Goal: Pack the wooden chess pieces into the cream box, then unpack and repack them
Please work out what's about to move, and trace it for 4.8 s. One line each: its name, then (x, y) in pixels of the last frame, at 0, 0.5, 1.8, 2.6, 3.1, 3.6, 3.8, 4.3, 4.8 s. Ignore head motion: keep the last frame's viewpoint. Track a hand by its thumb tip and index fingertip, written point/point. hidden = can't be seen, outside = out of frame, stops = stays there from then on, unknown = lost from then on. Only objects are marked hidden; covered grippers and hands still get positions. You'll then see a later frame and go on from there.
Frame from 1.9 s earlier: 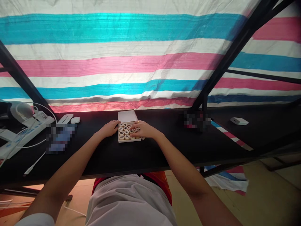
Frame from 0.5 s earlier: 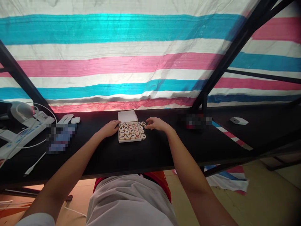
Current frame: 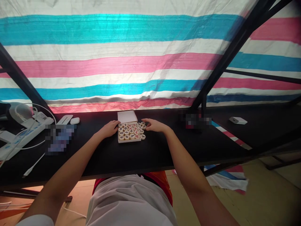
round wooden chess piece: (132, 132) (132, 132) (132, 132) (147, 130) stops
right hand: (147, 130)/(141, 120) (148, 128)/(142, 122) (132, 132)/(130, 130) (151, 134)/(145, 124) (150, 133)/(144, 121) (149, 134)/(143, 123) (150, 133)/(143, 123) (146, 121)/(142, 118) (134, 137)/(132, 133)

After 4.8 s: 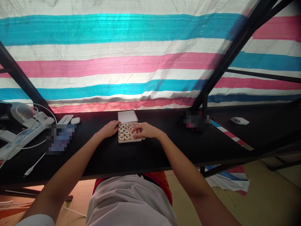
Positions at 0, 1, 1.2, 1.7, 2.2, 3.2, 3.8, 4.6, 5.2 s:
round wooden chess piece: (134, 134) (150, 136) (149, 135) (148, 135) (148, 135) (147, 135) hidden hidden (148, 135)
round wooden chess piece: hidden hidden hidden hidden hidden (131, 126) (131, 125) (131, 126) (150, 124)
right hand: (134, 137)/(132, 133) (153, 139)/(146, 129) (150, 139)/(146, 125) (149, 138)/(146, 124) (148, 137)/(145, 123) (148, 138)/(144, 124) (131, 130)/(128, 126) (133, 129)/(130, 125) (150, 127)/(147, 120)

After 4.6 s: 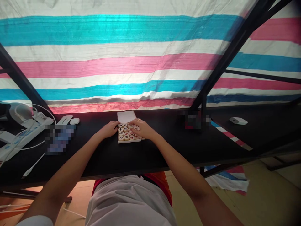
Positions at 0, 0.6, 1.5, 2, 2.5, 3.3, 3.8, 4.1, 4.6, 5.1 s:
round wooden chess piece: (130, 126) (150, 125) stops
round wooden chess piece: hidden (126, 128) (126, 128) (126, 128) (134, 124) (148, 117) (152, 129) (150, 129) stops
right hand: (132, 129)/(129, 125) (150, 127)/(147, 121) (170, 144)/(169, 146) unknown

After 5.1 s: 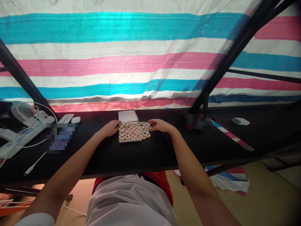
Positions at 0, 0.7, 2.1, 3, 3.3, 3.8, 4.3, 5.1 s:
round wooden chess piece: (127, 132) (127, 130) (153, 131) stops
round wooden chess piece: (127, 137) (127, 137) (127, 137) (128, 135) (129, 134) (156, 121) (155, 134) (154, 134)
right hand: (151, 131)/(148, 122) (125, 130)/(122, 127) (153, 133)/(150, 123) (129, 135)/(126, 136) (129, 137)/(126, 135) (154, 121)/(154, 121) (155, 135)/(156, 132) (149, 132)/(152, 129)

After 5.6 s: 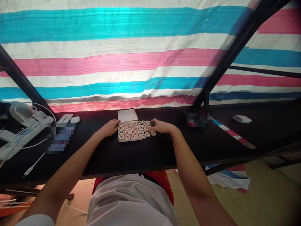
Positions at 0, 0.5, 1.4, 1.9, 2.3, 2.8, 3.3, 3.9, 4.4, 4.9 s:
right hand: (147, 129)/(151, 123) (150, 123)/(149, 123) (148, 124)/(148, 124) (149, 122)/(148, 122) stops

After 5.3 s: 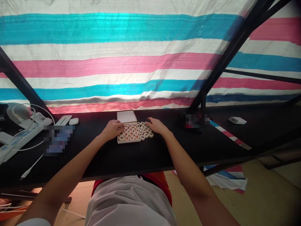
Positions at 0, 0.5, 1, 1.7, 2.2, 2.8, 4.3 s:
round wooden chess piece: (121, 129) (122, 128) (124, 129) (134, 129) (149, 117) (152, 124) hidden
left hand: (124, 127)/(125, 127) (125, 129)/(125, 130) (124, 129)/(126, 129) (131, 134)/(135, 132) (125, 129)/(118, 135) (122, 129)/(116, 135) (124, 135)/(123, 135)
right hand: (146, 122)/(147, 119) (145, 122)/(147, 120) (145, 122)/(146, 120) (133, 131)/(129, 130) (149, 116)/(147, 117) (153, 124)/(154, 124) (139, 123)/(136, 122)

